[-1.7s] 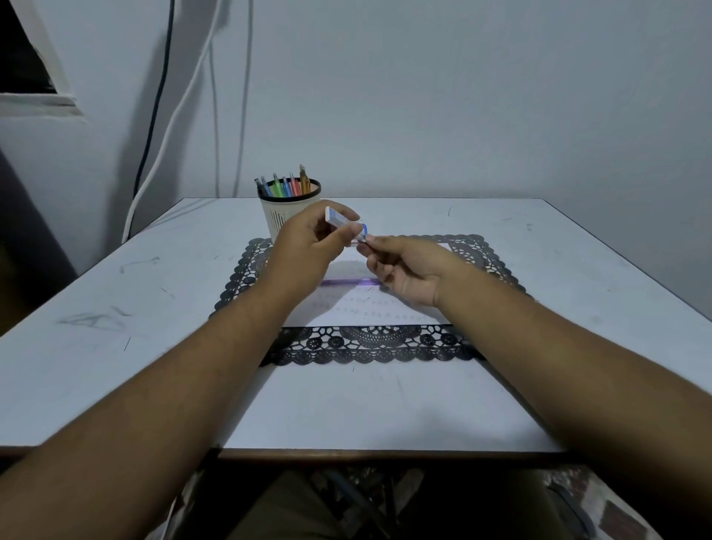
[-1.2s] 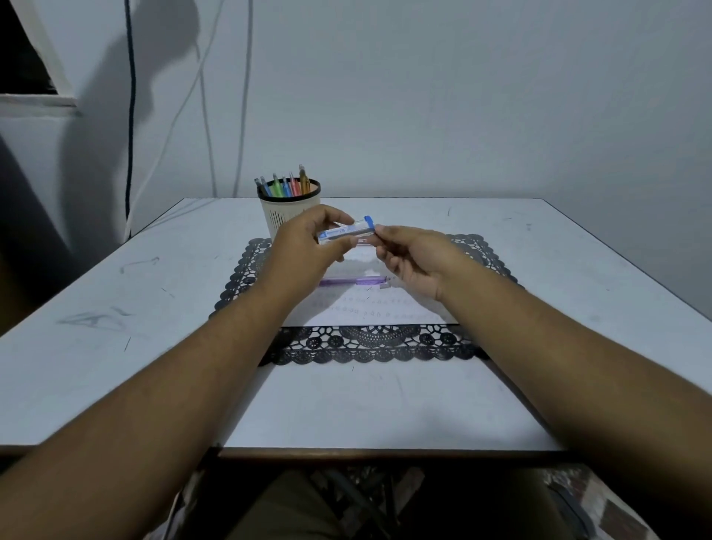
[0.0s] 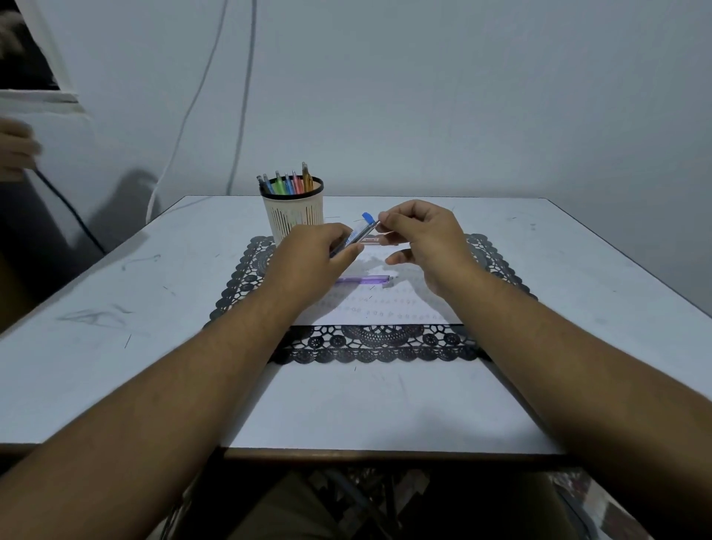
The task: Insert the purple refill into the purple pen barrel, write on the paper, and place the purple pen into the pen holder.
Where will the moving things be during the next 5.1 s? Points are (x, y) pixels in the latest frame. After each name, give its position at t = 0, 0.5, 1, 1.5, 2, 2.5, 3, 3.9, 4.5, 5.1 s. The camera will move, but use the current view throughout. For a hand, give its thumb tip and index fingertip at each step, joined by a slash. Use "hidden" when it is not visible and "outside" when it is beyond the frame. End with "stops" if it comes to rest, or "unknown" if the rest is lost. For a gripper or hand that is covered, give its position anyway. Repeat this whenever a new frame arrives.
clear refill case with blue cap: (354, 234) (354, 234) (356, 233) (356, 236) (357, 237) (356, 234) (355, 233) (382, 241) (379, 247) (379, 247)
purple pen: (347, 281) (347, 281) (347, 281) (347, 281) (347, 281) (347, 281) (347, 281) (347, 281) (360, 282) (358, 249)
thin refill stick: hidden hidden hidden hidden hidden (374, 228) (400, 211) hidden hidden (392, 222)
left hand: (361, 238)/(354, 238) (361, 239)/(355, 244) (360, 240)/(355, 241) (362, 241)/(354, 246) (362, 243)/(356, 246) (359, 242)/(353, 250) (357, 246)/(356, 215) (360, 230)/(378, 218) (357, 276)/(360, 276) (352, 253)/(356, 251)
right hand: (382, 217)/(384, 222) (380, 223)/(383, 222) (387, 223)/(387, 219) (388, 224)/(392, 216) (386, 226)/(390, 219) (381, 221)/(382, 220) (419, 185)/(425, 188) (437, 207)/(437, 207) (412, 214)/(414, 213) (402, 206)/(408, 207)

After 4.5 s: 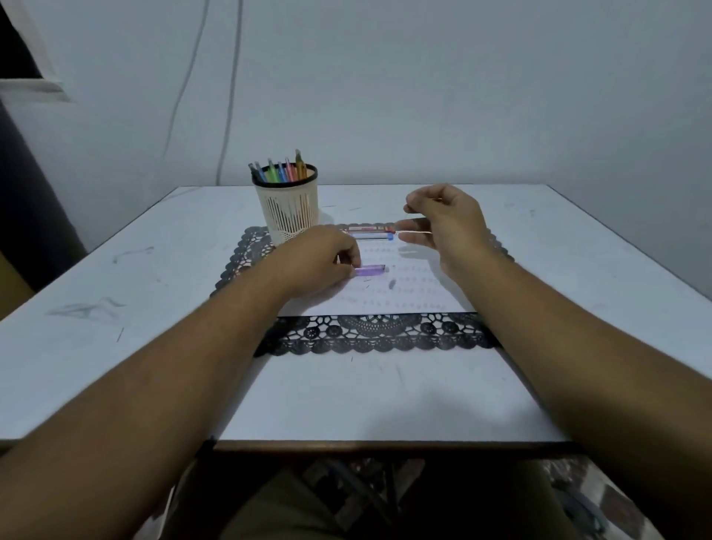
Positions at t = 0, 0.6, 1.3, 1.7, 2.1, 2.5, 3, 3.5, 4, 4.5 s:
purple pen: (356, 272) (353, 238) (354, 238) (354, 239) (355, 238) (354, 237) (352, 237) (351, 244) (352, 246) (352, 231)
small clear pen cap: (392, 284) (392, 284) (392, 284) (392, 284) (392, 284) (392, 284) (392, 284) (393, 276) (387, 222) (376, 208)
left hand: (352, 265)/(356, 265) (347, 242)/(351, 240) (348, 241)/(353, 239) (350, 241)/(355, 239) (349, 240)/(354, 238) (350, 240)/(355, 237) (347, 240)/(351, 236) (346, 247)/(351, 244) (348, 246)/(351, 244) (346, 234)/(352, 230)
right hand: (408, 200)/(410, 200) (397, 193)/(404, 194) (403, 187)/(409, 189) (403, 188)/(410, 189) (397, 188)/(406, 190) (391, 195)/(404, 191) (384, 219)/(385, 229) (390, 280)/(397, 274) (399, 227)/(392, 225) (380, 209)/(379, 209)

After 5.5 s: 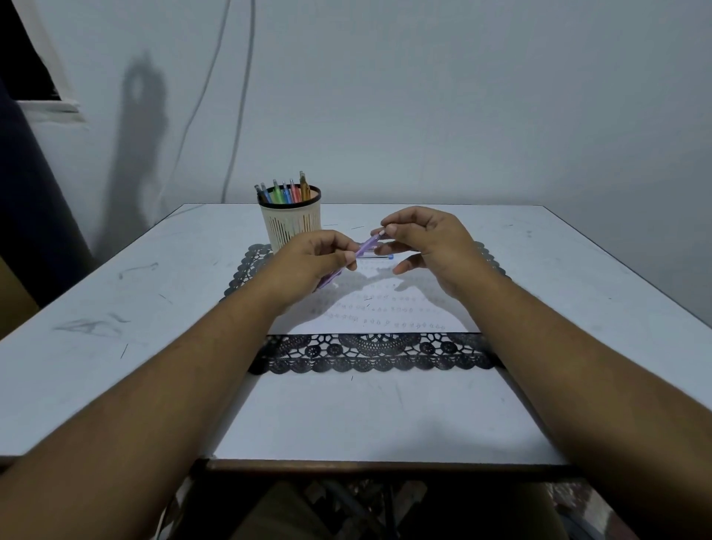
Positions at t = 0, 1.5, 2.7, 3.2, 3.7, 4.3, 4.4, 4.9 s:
purple pen: (353, 257) (355, 251) (398, 239) (400, 238) (401, 237) stops
small clear pen cap: (384, 232) (384, 239) (442, 198) (446, 199) (448, 197) (447, 194) (447, 196) (452, 202)
left hand: (351, 254)/(358, 254) (350, 250)/(356, 248) (372, 263)/(365, 272) (371, 264)/(363, 274) (373, 263)/(362, 275) (371, 264)/(361, 275) (367, 262)/(363, 270) (363, 263)/(367, 265)
right hand: (388, 227)/(384, 226) (388, 236)/(380, 245) (436, 201)/(435, 215) (439, 199)/(438, 216) (440, 198)/(441, 215) (444, 195)/(438, 214) (448, 194)/(436, 210) (443, 201)/(441, 212)

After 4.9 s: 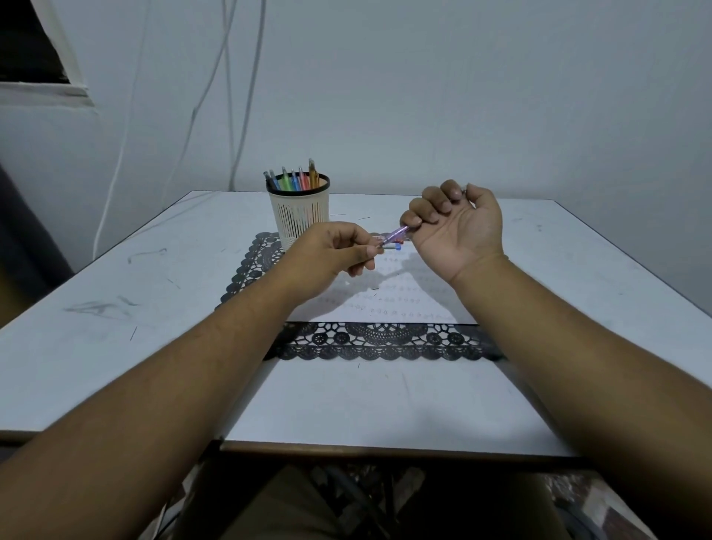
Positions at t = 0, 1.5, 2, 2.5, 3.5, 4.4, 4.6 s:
purple pen: (415, 224) (351, 228) (324, 235) (323, 236) (329, 235) stops
small clear pen cap: (464, 191) (382, 205) (350, 204) (349, 206) (352, 203) stops
left hand: (372, 252)/(375, 254) (289, 276)/(294, 260) (293, 281)/(295, 257) stops
right hand: (454, 191)/(453, 202) (318, 255)/(321, 248) (302, 262)/(301, 255) (302, 263)/(303, 257) (306, 260)/(310, 257) (314, 259)/(318, 256) (312, 256)/(316, 254)

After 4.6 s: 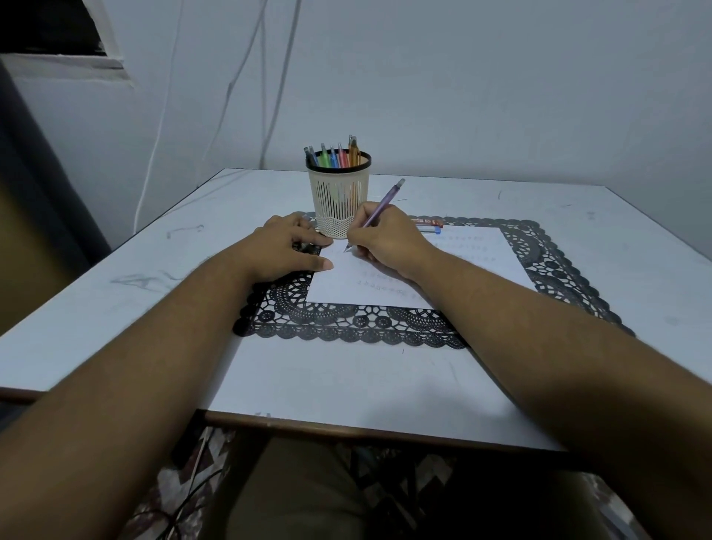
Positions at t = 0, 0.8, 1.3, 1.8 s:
purple pen: (375, 215) (429, 173) (375, 98) (352, 158)
small clear pen cap: (402, 181) (470, 157) (395, 43) hidden
left hand: (331, 263)/(332, 237) (319, 235)/(315, 235) (354, 212)/(296, 171) (354, 215)/(315, 175)
right hand: (351, 238)/(356, 235) (396, 185)/(391, 185) (376, 116)/(387, 67) (350, 132)/(358, 138)

